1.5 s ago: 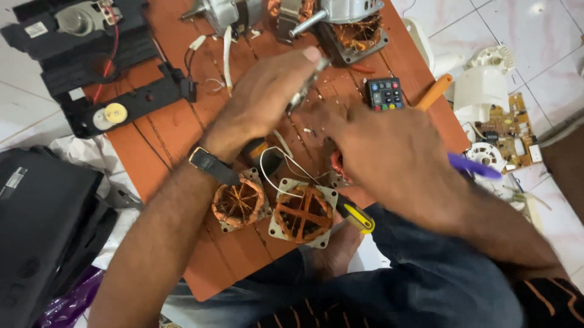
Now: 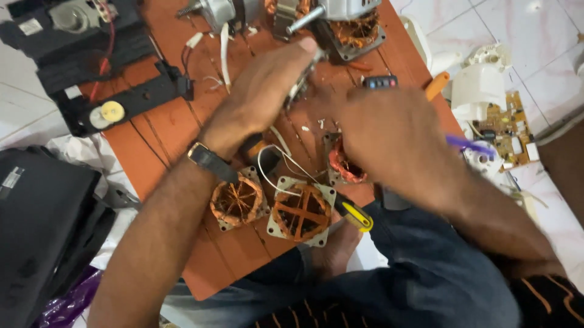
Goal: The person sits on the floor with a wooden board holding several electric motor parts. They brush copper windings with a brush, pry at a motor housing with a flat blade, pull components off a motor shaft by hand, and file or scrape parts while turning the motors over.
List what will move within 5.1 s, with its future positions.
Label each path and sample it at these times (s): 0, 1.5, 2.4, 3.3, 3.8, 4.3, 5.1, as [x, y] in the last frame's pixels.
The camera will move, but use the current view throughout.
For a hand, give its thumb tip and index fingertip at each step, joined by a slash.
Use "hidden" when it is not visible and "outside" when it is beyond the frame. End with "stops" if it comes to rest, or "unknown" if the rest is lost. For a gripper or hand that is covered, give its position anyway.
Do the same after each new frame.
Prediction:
silver metal motor end cover: [302, 80] [301, 80] hidden hidden hidden hidden [318, 50]
purple-handled knife: [460, 143] [463, 148] hidden hidden hidden hidden [484, 89]
left hand: [302, 50]/[309, 86] [300, 53]/[297, 82] unknown
right hand: [342, 120]/[312, 101] [353, 113]/[328, 82] [87, 26]/[101, 13] unknown

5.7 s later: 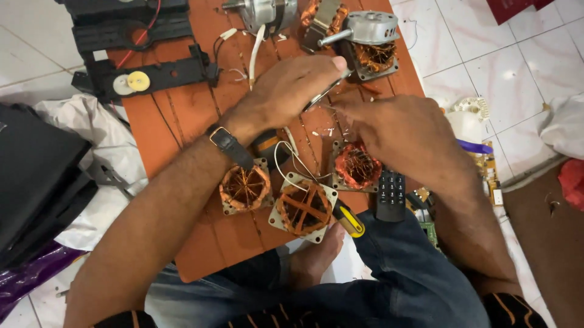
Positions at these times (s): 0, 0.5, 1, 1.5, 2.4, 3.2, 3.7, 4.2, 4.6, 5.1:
silver metal motor end cover: [325, 90] [323, 94] [321, 97] [319, 95] [319, 95] [321, 97] [319, 96] [311, 79] [314, 80] [305, 83]
purple-handled knife: [467, 146] [462, 146] [467, 148] [470, 149] [472, 150] [462, 152] [473, 147] [346, 97] [435, 129] [332, 105]
left hand: [335, 67]/[331, 90] [331, 69]/[321, 99] [331, 72]/[320, 101] [328, 70]/[320, 101] [330, 69]/[329, 94] [332, 72]/[317, 99] [330, 69]/[324, 101] [309, 41]/[337, 73] [304, 44]/[327, 64] [304, 47]/[329, 74]
right hand: [365, 123]/[336, 105] [361, 121]/[345, 112] [355, 122]/[348, 128] [358, 126]/[335, 121] [362, 121]/[335, 109] [354, 124]/[335, 125] [358, 131]/[335, 127] [360, 116]/[341, 93] [349, 110]/[342, 98] [349, 110]/[357, 113]

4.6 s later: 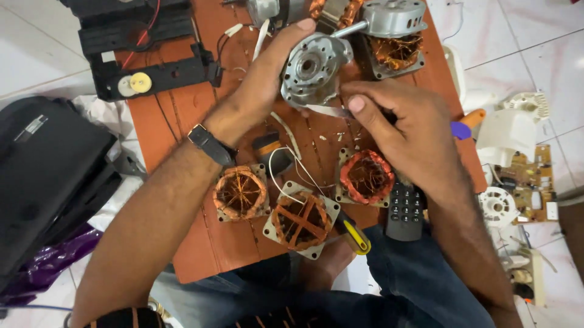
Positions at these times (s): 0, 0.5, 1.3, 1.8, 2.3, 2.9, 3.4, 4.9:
silver metal motor end cover: [314, 69] [300, 74] [309, 90] [311, 89] [313, 92] [315, 93] [314, 79] [321, 77]
purple-handled knife: [458, 130] [338, 97] [461, 119] [443, 111] [443, 117] [445, 118] [450, 118] [444, 118]
left hand: [300, 28]/[331, 50] [292, 33]/[332, 62] [316, 64]/[328, 78] [317, 66]/[332, 79] [319, 66]/[334, 83] [320, 67]/[334, 81] [324, 49]/[333, 61] [317, 57]/[338, 64]
right hand: [354, 105]/[347, 89] [356, 104]/[365, 107] [340, 105]/[316, 98] [335, 113]/[299, 106] [336, 114]/[303, 110] [337, 117]/[305, 114] [341, 108]/[317, 103] [333, 96]/[323, 96]

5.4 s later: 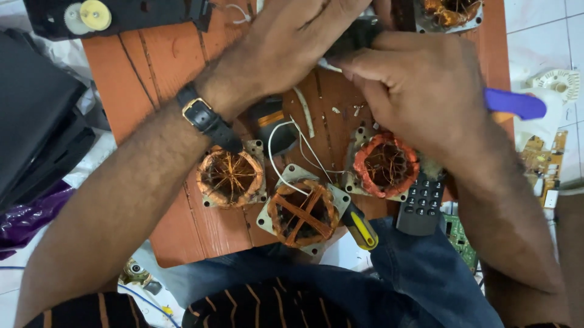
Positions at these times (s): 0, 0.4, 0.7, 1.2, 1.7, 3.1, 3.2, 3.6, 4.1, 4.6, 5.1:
silver metal motor end cover: [352, 36] [353, 36] [351, 41] [353, 35] [342, 15] [350, 38] stops
left hand: [354, 3]/[354, 12] outside/[370, 14] outside/[377, 21] outside/[377, 18] [364, 4]/[370, 15] outside/[374, 16] outside/[370, 15] outside/[372, 15] outside/[369, 15] outside/[369, 18] outside/[373, 19]
right hand: [359, 68]/[346, 70] [358, 67]/[350, 67] [355, 71]/[342, 70] [357, 72]/[344, 64] [366, 67]/[352, 61] [357, 74]/[337, 62] [358, 74]/[338, 61] [358, 73]/[341, 66] [358, 73]/[332, 64] [356, 80]/[331, 69] [358, 75]/[345, 73]

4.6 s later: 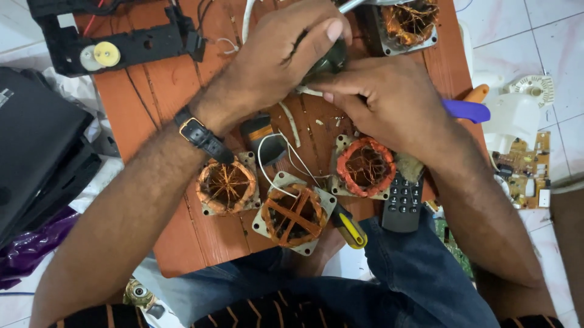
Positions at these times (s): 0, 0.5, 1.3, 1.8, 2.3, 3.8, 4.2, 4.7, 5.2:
silver metal motor end cover: [327, 62] [329, 60] [329, 58] [314, 62] [307, 52] [296, 54] [299, 57] [302, 60] [295, 57]
purple-handled knife: [460, 109] [461, 109] [463, 110] [464, 108] [461, 106] [468, 103] stops
left hand: [334, 25]/[342, 42] [336, 26]/[345, 43] [333, 25]/[343, 41] [333, 33]/[352, 20] [324, 46]/[343, 25] [301, 100]/[322, 6] [301, 104]/[324, 7] [307, 107]/[325, 6] [310, 91]/[323, 3]
right hand: [337, 95]/[314, 87] [339, 91]/[327, 89] [338, 91]/[316, 86] [342, 81]/[334, 71] [339, 78]/[330, 67] [349, 66]/[346, 57] [355, 66]/[352, 61] [352, 68]/[351, 68] [357, 62]/[351, 53]

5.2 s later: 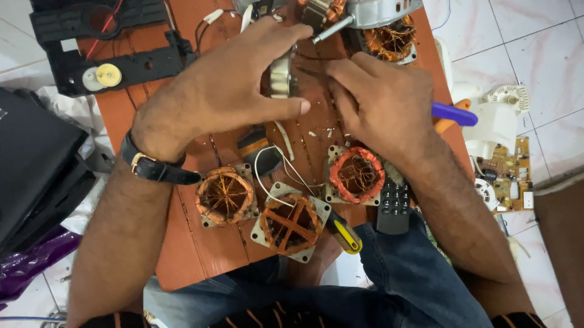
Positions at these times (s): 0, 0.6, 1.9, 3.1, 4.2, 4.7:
purple-handled knife: [447, 112] [448, 107] [448, 112] [498, 117] [447, 135] [447, 147]
left hand: [297, 107]/[305, 25] [287, 97]/[296, 35] [297, 95]/[295, 35] [294, 81]/[300, 46] [287, 80]/[303, 56] [287, 77]/[297, 61]
right hand: [340, 78]/[334, 70] [336, 94]/[321, 88] [334, 88]/[322, 86] [340, 88]/[347, 81] [321, 123]/[341, 105] [315, 140]/[343, 121]

